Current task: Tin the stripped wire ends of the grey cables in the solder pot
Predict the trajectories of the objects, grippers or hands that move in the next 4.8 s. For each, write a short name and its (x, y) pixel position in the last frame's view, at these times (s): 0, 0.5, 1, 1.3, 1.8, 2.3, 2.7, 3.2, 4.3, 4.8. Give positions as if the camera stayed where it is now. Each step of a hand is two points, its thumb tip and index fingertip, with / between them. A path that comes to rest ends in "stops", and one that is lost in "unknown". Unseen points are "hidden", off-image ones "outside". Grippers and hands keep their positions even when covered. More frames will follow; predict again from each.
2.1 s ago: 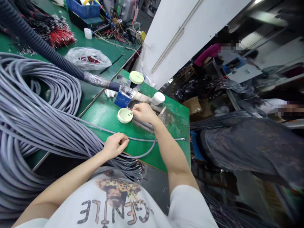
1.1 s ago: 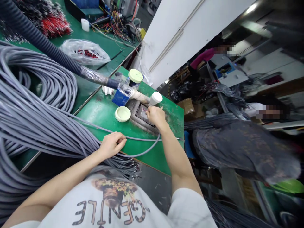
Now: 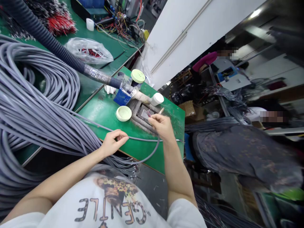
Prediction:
grey cable with stripped ends: (153, 153) (149, 157) (147, 159) (147, 156) (147, 161) (145, 159) (161, 148) (149, 139) (157, 133) (157, 134)
left hand: (128, 137)/(127, 139) (139, 131)/(136, 132) (139, 134)/(144, 135) (143, 138)/(144, 138) (139, 138)/(140, 136) (131, 127)/(132, 127) (130, 149)/(132, 148) (131, 162)/(124, 163) stops
right hand: (148, 118)/(149, 122) (140, 134)/(139, 135) (142, 139)/(138, 144) (144, 133)/(144, 134) (144, 135)/(140, 135) (137, 143)/(131, 137) (147, 106)/(142, 107) (132, 99)/(130, 102) (159, 105)/(157, 106) (160, 107)/(157, 108)

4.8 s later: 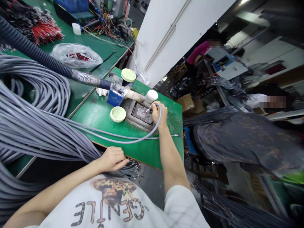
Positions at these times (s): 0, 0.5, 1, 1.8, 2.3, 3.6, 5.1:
grey cable with stripped ends: (153, 132) (139, 161) (137, 170) (132, 171) (133, 165) (143, 147) (149, 145)
left hand: (127, 162)/(123, 164) (127, 144)/(131, 154) (131, 151)/(131, 159) (123, 139)/(119, 141) (121, 138)/(118, 140) (120, 140)/(122, 137) (120, 140)/(122, 137)
right hand: (153, 104)/(151, 106) (138, 162)/(129, 162) (139, 164)/(132, 163) (125, 153)/(121, 158) (122, 140)/(123, 141) (121, 113)/(122, 114) (144, 113)/(145, 115)

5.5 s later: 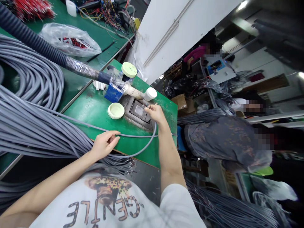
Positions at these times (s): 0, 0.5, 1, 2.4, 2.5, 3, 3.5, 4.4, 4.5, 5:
grey cable with stripped ends: (149, 143) (153, 149) (153, 154) (155, 160) (158, 164) hidden hidden hidden hidden hidden
grey cable with stripped ends: (132, 136) (132, 136) (132, 136) (132, 136) (132, 136) (140, 137) (151, 167) (132, 171) stops
left hand: (118, 137)/(119, 135) (118, 138)/(119, 135) (118, 138)/(119, 135) (118, 137)/(119, 134) (118, 137)/(119, 134) (131, 137)/(129, 134) (125, 165)/(125, 162) (129, 143)/(126, 143) stops
right hand: (144, 108)/(147, 112) (145, 115)/(148, 118) (142, 126)/(140, 130) (144, 136)/(146, 140) (151, 140)/(151, 145) (167, 176)/(166, 171) (174, 151)/(166, 144) (130, 155)/(125, 158) stops

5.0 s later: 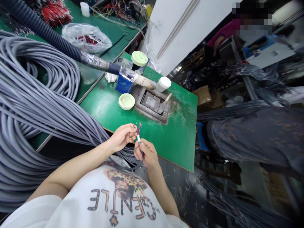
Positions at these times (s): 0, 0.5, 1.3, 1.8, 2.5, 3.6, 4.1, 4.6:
grey cable with stripped ends: (143, 156) (143, 155) (142, 155) (143, 155) (146, 147) (148, 134) (154, 133) (154, 134)
left hand: (138, 130)/(135, 131) (138, 130)/(137, 130) (140, 131)/(135, 132) (141, 131)/(136, 130) (140, 137)/(137, 136) (124, 128)/(124, 130) stops
right hand: (141, 143)/(136, 147) (142, 141)/(137, 146) (141, 141)/(136, 146) (141, 142)/(136, 146) (143, 135)/(138, 132) (132, 99)/(131, 101) (144, 96)/(144, 101) (159, 101)/(157, 104)

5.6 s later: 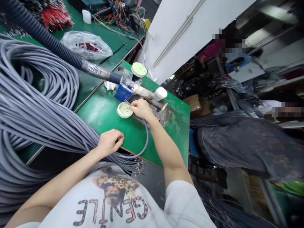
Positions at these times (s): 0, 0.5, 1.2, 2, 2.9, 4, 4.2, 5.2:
grey cable with stripped ends: (147, 142) (150, 142) (150, 142) (153, 150) (140, 157) (127, 161) (128, 165) (125, 159)
left hand: (122, 137)/(122, 139) (122, 138)/(122, 139) (123, 137)/(122, 139) (127, 137)/(127, 135) (134, 140)/(133, 138) (130, 149)/(131, 151) (132, 152)/(132, 154) (124, 138)/(126, 138)
right hand: (132, 107)/(131, 110) (141, 105)/(141, 109) (153, 110)/(153, 112) (146, 121)/(148, 127) (137, 137)/(135, 127) (146, 132)/(144, 133) (133, 142)/(130, 140) (134, 145)/(128, 142)

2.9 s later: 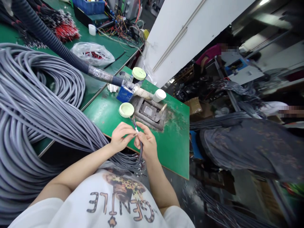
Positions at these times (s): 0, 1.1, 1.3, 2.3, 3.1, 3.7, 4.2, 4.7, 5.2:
grey cable with stripped ends: (141, 151) (130, 155) (131, 158) (128, 153) (132, 152) (129, 154) (131, 154) (134, 147) (172, 142)
left hand: (136, 134)/(134, 133) (132, 143)/(133, 146) (133, 146)/(134, 150) (126, 134)/(128, 135) (132, 139)/(132, 139) (130, 141)/(130, 141) (132, 141)/(131, 141) (129, 126)/(129, 126) (139, 168)/(145, 165)
right hand: (138, 132)/(136, 124) (147, 127)/(144, 129) (135, 137)/(132, 136) (135, 140)/(130, 137) (131, 126)/(132, 129) (135, 125)/(134, 126) (135, 128)/(135, 133) (128, 140)/(125, 134) (156, 99)/(152, 98)

